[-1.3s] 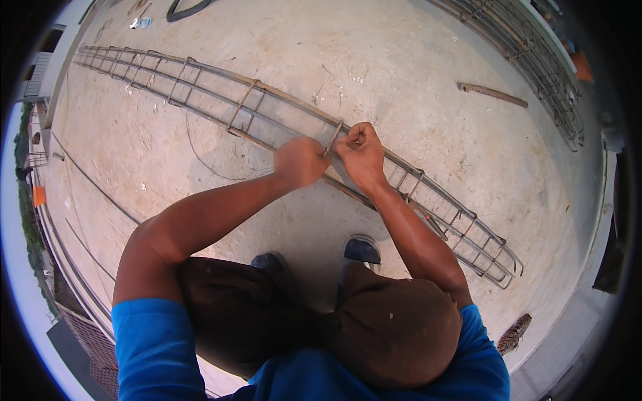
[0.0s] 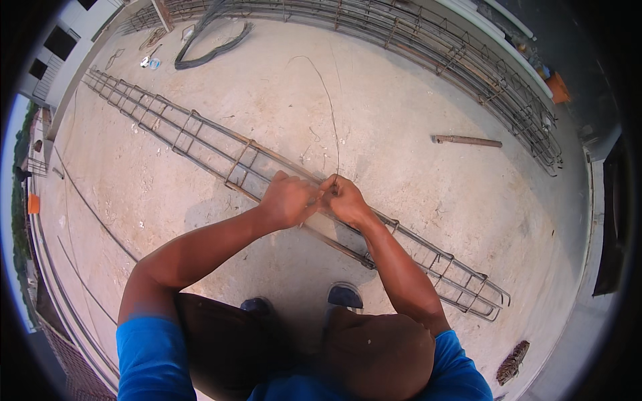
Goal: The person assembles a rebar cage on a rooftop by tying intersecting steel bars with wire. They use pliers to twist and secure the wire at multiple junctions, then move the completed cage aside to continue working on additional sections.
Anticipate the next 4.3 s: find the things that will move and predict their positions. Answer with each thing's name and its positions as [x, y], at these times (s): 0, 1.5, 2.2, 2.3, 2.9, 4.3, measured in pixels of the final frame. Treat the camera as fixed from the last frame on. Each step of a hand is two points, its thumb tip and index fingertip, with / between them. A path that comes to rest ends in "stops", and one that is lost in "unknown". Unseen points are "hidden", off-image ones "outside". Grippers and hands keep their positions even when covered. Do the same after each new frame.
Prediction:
steel tying pliers with dark handles: [402, 264] [402, 264] [403, 263] [400, 259] [474, 175] [356, 187]
thin length of tie wire: [332, 115] [315, 242] [317, 272] [317, 274] [354, 287] hidden
left hand: [316, 210]/[313, 198] [313, 225]/[302, 232] [302, 230]/[304, 233] [299, 230]/[301, 233] [289, 217]/[296, 219] [364, 204]/[373, 195]
right hand: [325, 196]/[322, 192] [318, 268]/[315, 254] [402, 273]/[409, 268] [402, 271]/[409, 266] [476, 178]/[474, 165] [356, 213]/[362, 196]

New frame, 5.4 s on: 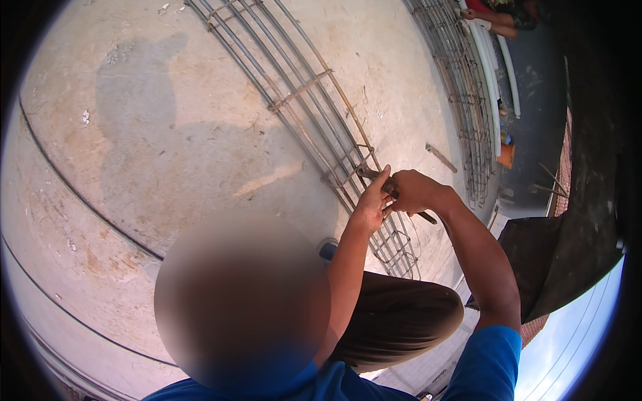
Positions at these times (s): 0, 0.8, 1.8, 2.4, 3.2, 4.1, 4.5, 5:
steel tying pliers with dark handles: [391, 188] [390, 168] [391, 179] [392, 179] [389, 196] [408, 200] [444, 188] [386, 196]
thin length of tie wire: hidden hidden hidden hidden [439, 245] [399, 260] [415, 226] [345, 192]
left hand: [386, 168]/[396, 181] [374, 156]/[387, 160] [383, 163]/[394, 164] [381, 160]/[387, 170] [382, 164]/[384, 182] [403, 182]/[401, 186] [437, 188]/[430, 189] [494, 61]/[456, 35]
right hand: [396, 210]/[397, 198] [415, 164]/[416, 159] [417, 189]/[420, 183] [421, 185]/[425, 176] [396, 227]/[415, 227] [405, 217]/[395, 215] [433, 202]/[424, 195] [375, 225]/[385, 202]

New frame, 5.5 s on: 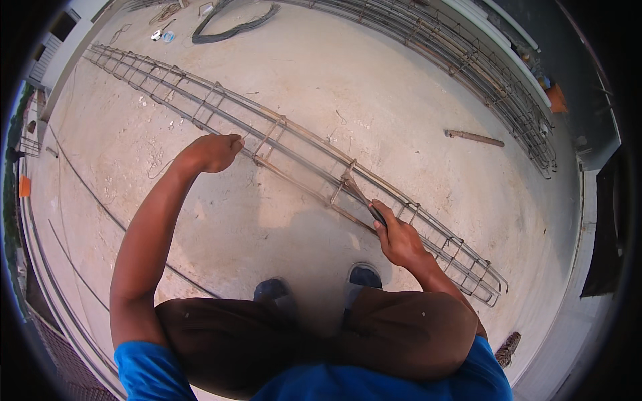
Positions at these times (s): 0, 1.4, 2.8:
thin length of tie wire: [160, 168] [202, 197] [271, 142]
left hand: [242, 140]/[237, 139] [262, 151]/[266, 150] [262, 148]/[261, 153]
right hand: [377, 224]/[378, 199] [276, 133]/[273, 131] [276, 133]/[281, 139]

